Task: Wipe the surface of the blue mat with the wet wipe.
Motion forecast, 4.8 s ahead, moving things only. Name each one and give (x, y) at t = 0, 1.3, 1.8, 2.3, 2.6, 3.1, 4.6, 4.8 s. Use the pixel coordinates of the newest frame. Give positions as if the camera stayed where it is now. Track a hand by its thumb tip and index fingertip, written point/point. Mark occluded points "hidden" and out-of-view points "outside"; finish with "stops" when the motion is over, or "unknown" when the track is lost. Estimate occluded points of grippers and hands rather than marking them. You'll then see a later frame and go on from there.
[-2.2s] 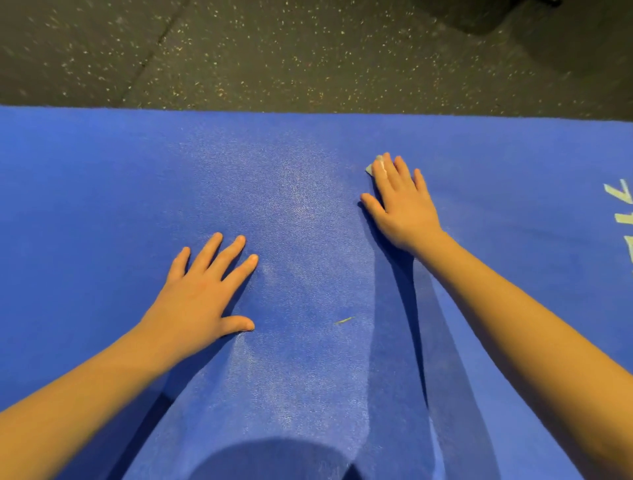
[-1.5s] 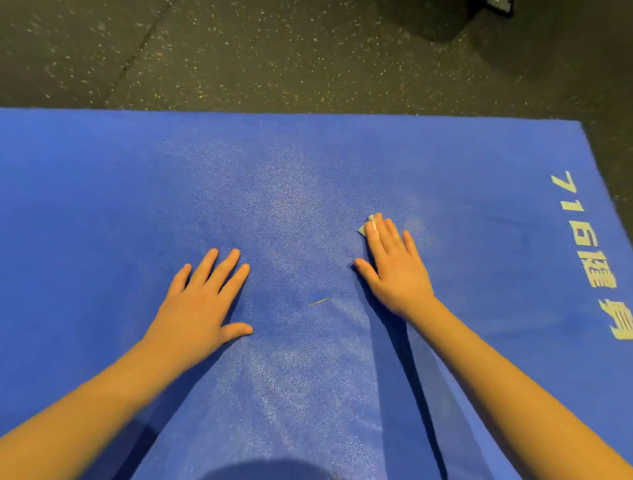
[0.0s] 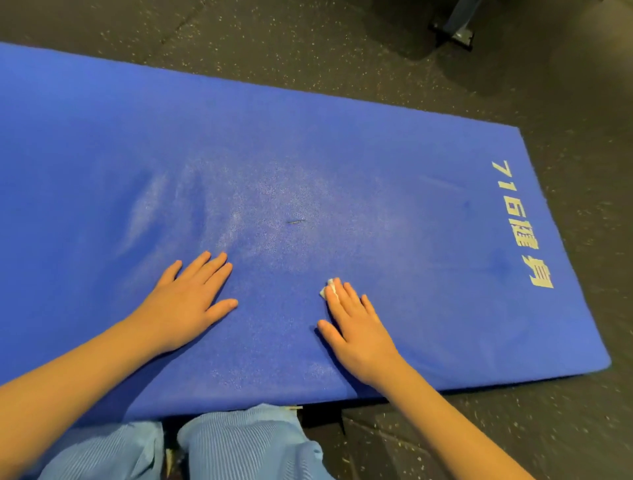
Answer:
white wet wipe: (329, 289) (387, 339) (394, 321) (250, 341) (247, 362) (245, 337) (273, 202) (289, 176)
blue gym mat: (272, 233) (272, 233) (265, 220) (199, 222) (190, 221) (250, 230) stops
left hand: (230, 303)/(230, 258) (309, 357)/(310, 304) (297, 369)/(319, 302) (134, 385)/(172, 327) (150, 438)/(172, 335) (191, 340)/(199, 284) (229, 246)/(217, 236) (228, 248)/(217, 236)
right hand: (317, 320)/(327, 281) (381, 392)/(385, 341) (401, 345)/(391, 316) (255, 376)/(254, 346) (255, 422)/(237, 348) (246, 391)/(242, 322) (259, 232)/(269, 204) (281, 198)/(292, 173)

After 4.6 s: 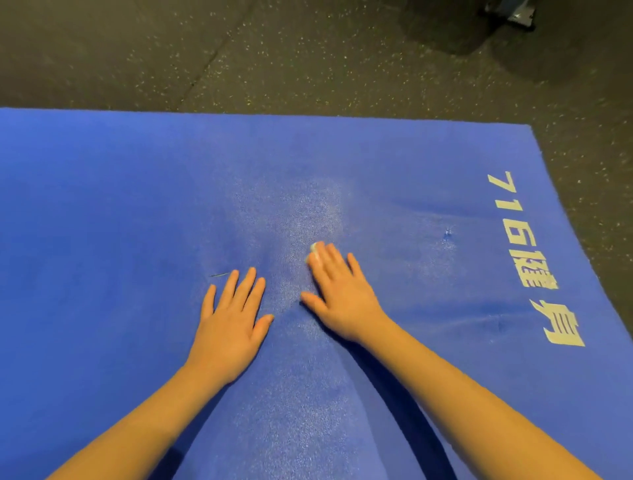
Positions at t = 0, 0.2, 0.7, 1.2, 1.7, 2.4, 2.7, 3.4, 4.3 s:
white wet wipe: (315, 251) (331, 218) (336, 178) (315, 154) (304, 130) (345, 128) (343, 146) (345, 193) (387, 217)
left hand: (272, 309)/(258, 288) (271, 308)/(259, 289) (269, 257)/(261, 235) (281, 235)/(272, 196) (279, 240)/(266, 213) (279, 241)/(266, 213) (280, 240)/(266, 213) (293, 262)/(268, 233) (307, 290)/(285, 252)
right hand: (303, 291)/(311, 250) (324, 245)/(333, 212) (319, 204)/(336, 175) (304, 183)/(314, 151) (298, 155)/(305, 126) (335, 155)/(346, 125) (330, 177)/(342, 145) (336, 227)/(344, 193) (371, 244)/(386, 215)

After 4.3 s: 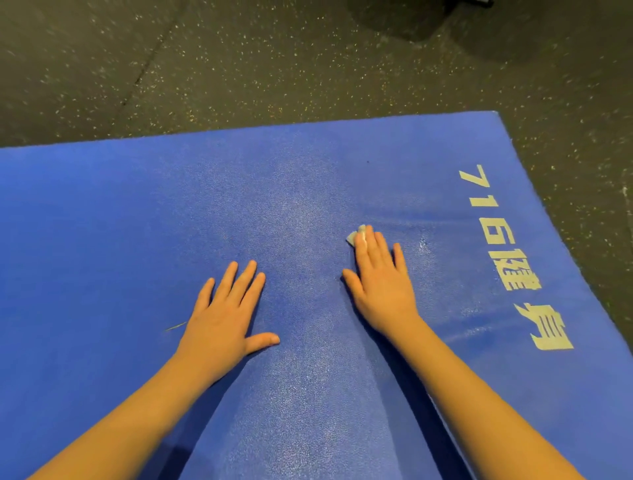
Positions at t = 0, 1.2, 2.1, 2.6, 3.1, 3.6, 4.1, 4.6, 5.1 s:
white wet wipe: (358, 236) (346, 307) (334, 455) (389, 436) outside (387, 447) (397, 320) (383, 262) (342, 220)
left hand: (278, 330)/(252, 286) (280, 424)/(256, 336) (277, 414)/(262, 362) (298, 463)/(280, 373) (298, 461)/(280, 372) (297, 461)/(280, 374) (301, 447)/(279, 382) (295, 377)/(276, 346) (295, 318)/(283, 290)
right hand: (344, 269)/(357, 232) (337, 354)/(340, 295) outside/(326, 432) outside/(381, 408) outside/(381, 467) outside/(377, 418) (385, 354)/(394, 310) (362, 294)/(379, 258) (328, 257)/(340, 220)

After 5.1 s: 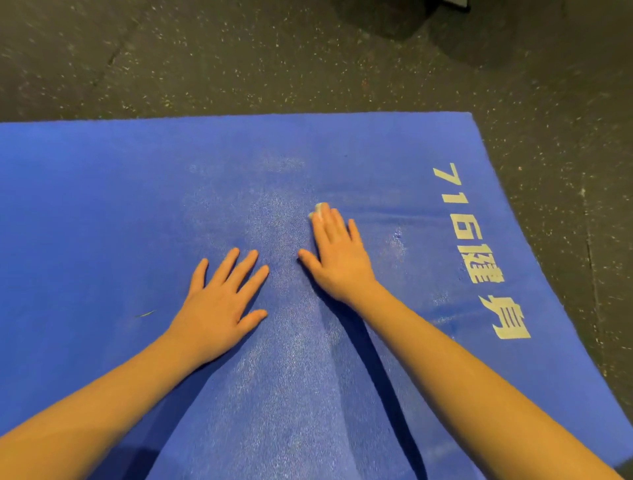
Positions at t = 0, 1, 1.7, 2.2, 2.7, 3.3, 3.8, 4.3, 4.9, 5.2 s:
white wet wipe: (318, 211) (343, 110) (361, 132) (344, 183) (385, 205) (369, 270) hidden hidden hidden hidden
left hand: (268, 306)/(257, 280) (257, 263)/(253, 231) (261, 261)/(260, 213) (277, 293)/(263, 251) (280, 309)/(263, 271) (270, 356)/(254, 321) (267, 391)/(259, 324) (271, 384)/(260, 333) (304, 476)/(291, 361) outside/(288, 366)
right hand: (303, 247)/(316, 211) (322, 127)/(342, 108) (339, 157)/(360, 131) (329, 222)/(343, 182) (363, 236)/(384, 203) (354, 307)/(365, 275) (379, 298)/(374, 270) (402, 315)/(406, 284) (423, 390)/(418, 348) (407, 466)/(388, 398)

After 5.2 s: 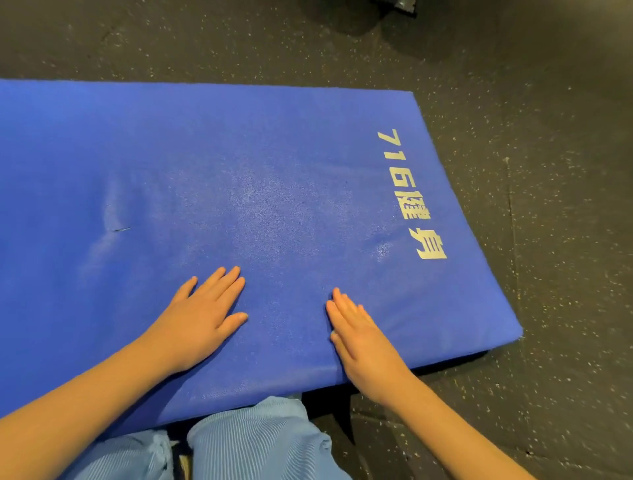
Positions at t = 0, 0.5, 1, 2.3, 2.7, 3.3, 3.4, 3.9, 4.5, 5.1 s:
white wet wipe: hidden hidden hidden (315, 322) (311, 301) (305, 273) (291, 284) (302, 244) (288, 239) (277, 216)
blue gym mat: (223, 233) (223, 233) (223, 233) (177, 219) (163, 222) (180, 222) stops
left hand: (240, 316)/(244, 269) (239, 322)/(241, 275) (241, 326)/(241, 279) (201, 357)/(230, 298) (197, 364)/(209, 307) (215, 330)/(214, 278) (211, 334)/(213, 280) (222, 308)/(222, 262) (237, 292)/(227, 254) (239, 266)/(228, 246)
right hand: (331, 324)/(326, 294) (365, 321)/(362, 295) (360, 341)/(357, 315) (320, 333)/(312, 307) (307, 334)/(296, 318) (302, 278)/(304, 278) (293, 302)/(290, 295) (301, 259)/(300, 251) (278, 256)/(291, 222) (264, 228)/(283, 195)

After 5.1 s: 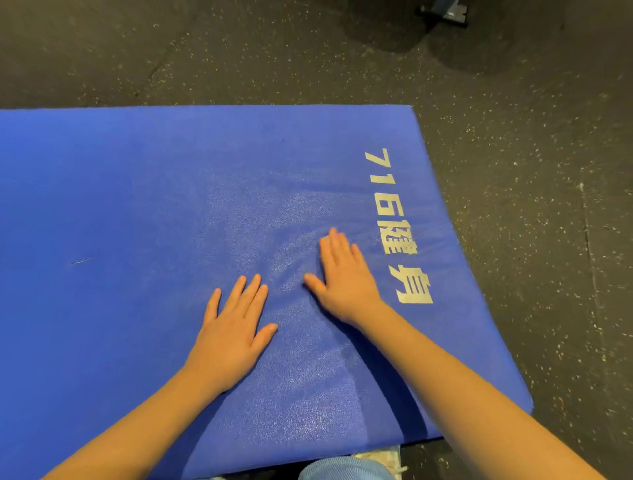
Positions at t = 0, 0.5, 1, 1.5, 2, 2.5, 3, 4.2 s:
white wet wipe: (318, 261) (309, 241) (326, 185) (313, 146) (319, 126) (325, 108) (312, 102) (333, 112)
left hand: (279, 323)/(266, 291) (275, 285)/(266, 245) (271, 260)/(263, 235) (271, 238)/(259, 221) (270, 227)/(261, 211) stops
right hand: (304, 273)/(324, 235) (301, 265)/(312, 226) (316, 201)/(332, 174) (298, 163)/(316, 136) (277, 142)/(289, 115) (322, 117)/(339, 105) (302, 134)/(303, 108) (320, 132)/(331, 112)

